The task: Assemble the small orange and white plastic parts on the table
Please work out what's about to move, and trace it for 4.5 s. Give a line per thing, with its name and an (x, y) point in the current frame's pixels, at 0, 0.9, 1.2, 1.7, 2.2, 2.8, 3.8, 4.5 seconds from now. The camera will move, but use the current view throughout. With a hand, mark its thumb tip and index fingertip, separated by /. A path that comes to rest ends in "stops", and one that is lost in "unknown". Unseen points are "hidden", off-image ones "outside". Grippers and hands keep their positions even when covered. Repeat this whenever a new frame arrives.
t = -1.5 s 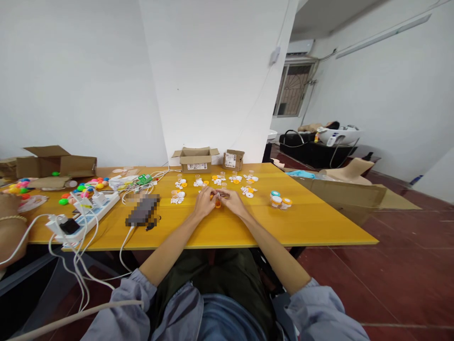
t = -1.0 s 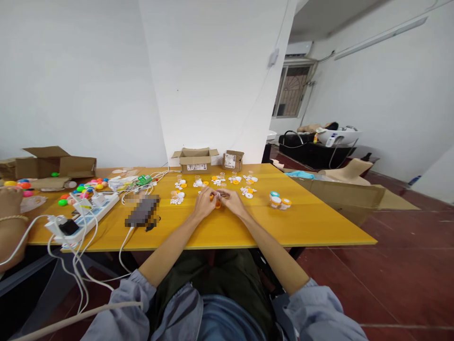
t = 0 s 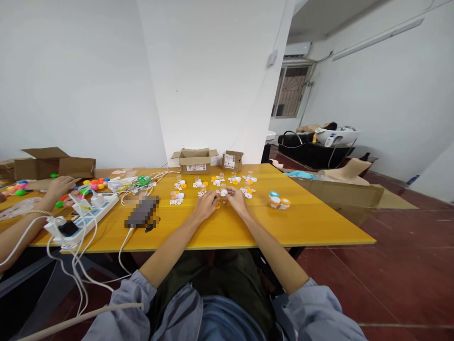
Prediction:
left hand: (215, 199)/(219, 202) (213, 196)/(217, 195) (214, 196)/(217, 196) (215, 196)/(218, 196) (218, 194)/(220, 194) (218, 194)/(221, 194) (219, 194)/(221, 192) (215, 189)/(215, 191)

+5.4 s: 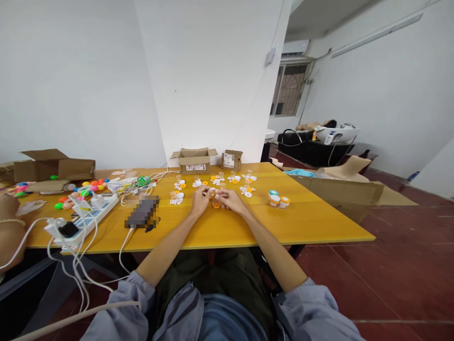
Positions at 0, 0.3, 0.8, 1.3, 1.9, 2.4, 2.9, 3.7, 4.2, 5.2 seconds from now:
orange round plastic cap: (216, 204) (218, 201) (224, 196) (223, 197) (219, 198) (218, 199) (223, 197) (225, 197) (225, 196) hidden
white round plastic part: (214, 191) (214, 191) (218, 200) (219, 202) (219, 202) (219, 202) (219, 202) hidden hidden (228, 199)
left hand: (213, 189)/(214, 193) (213, 190)/(213, 193) (219, 202)/(221, 204) (218, 203)/(221, 203) (215, 197)/(219, 198) (215, 198)/(217, 200) (217, 199)/(218, 202) (220, 203)/(222, 207) (220, 203)/(222, 208) (224, 202)/(227, 204)
right hand: (213, 199)/(214, 199) (217, 196)/(217, 196) (224, 191)/(223, 190) (220, 193)/(218, 191) (216, 199)/(212, 200) (218, 201)/(213, 202) (226, 194)/(221, 192) (229, 200)/(224, 199) (228, 202)/(225, 200) (234, 193)/(230, 192)

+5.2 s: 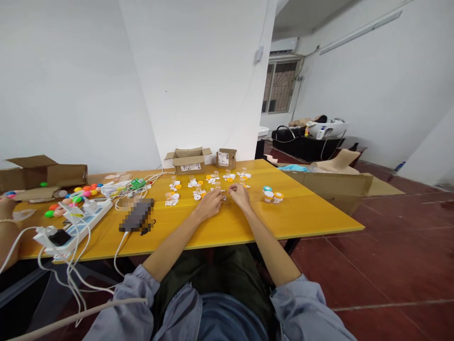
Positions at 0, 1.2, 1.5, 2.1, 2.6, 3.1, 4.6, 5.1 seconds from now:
white round plastic part: (224, 198) (215, 201) stops
left hand: (220, 201)/(223, 203) (205, 197)/(208, 196) (202, 198)/(206, 196) (215, 203)/(215, 199) (213, 200)/(214, 198) stops

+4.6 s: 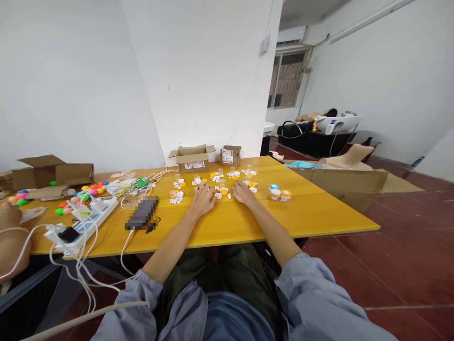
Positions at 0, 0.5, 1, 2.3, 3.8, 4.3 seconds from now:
right hand: (232, 188)/(230, 188) (239, 186)/(237, 187) (236, 193)/(236, 193) (243, 181)/(242, 178) (268, 193)/(268, 187) (274, 199)/(271, 188)

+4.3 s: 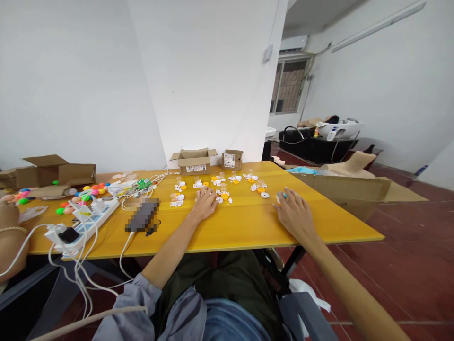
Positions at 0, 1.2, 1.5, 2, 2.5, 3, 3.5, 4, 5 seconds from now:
small clear cup with white and orange top: hidden (247, 204) (233, 196) (233, 197) (234, 197) (231, 199) (230, 198) (237, 194) (236, 196)
left hand: (215, 201)/(217, 201) (221, 204)/(224, 201) (220, 203)/(223, 204) (221, 204)/(224, 203) (221, 204)/(223, 198) (222, 204)/(222, 191) (222, 203)/(222, 191) (220, 208)/(227, 200) (221, 207)/(226, 203)
right hand: (276, 204)/(272, 193) (247, 209)/(241, 203) (234, 201)/(230, 194) (234, 203)/(229, 195) (234, 203)/(231, 193) (232, 206)/(227, 198) (230, 203)/(225, 193) (233, 199)/(232, 193) (231, 201)/(230, 194)

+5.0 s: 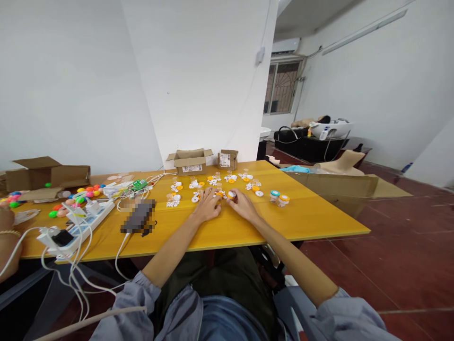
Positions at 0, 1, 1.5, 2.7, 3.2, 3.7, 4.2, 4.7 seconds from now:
small clear cup with white and orange top: (232, 195) (229, 196) (224, 200) stops
left hand: (217, 206)/(222, 203) (219, 203)/(224, 198) (225, 203)/(227, 198) (224, 200)/(222, 204) (222, 197)/(221, 204) stops
right hand: (227, 200)/(226, 193) (226, 202)/(225, 195) (224, 206)/(219, 195) (223, 204)/(224, 202) (221, 201)/(220, 202) (221, 201)/(222, 205) (220, 203)/(220, 202) (220, 205)/(219, 201)

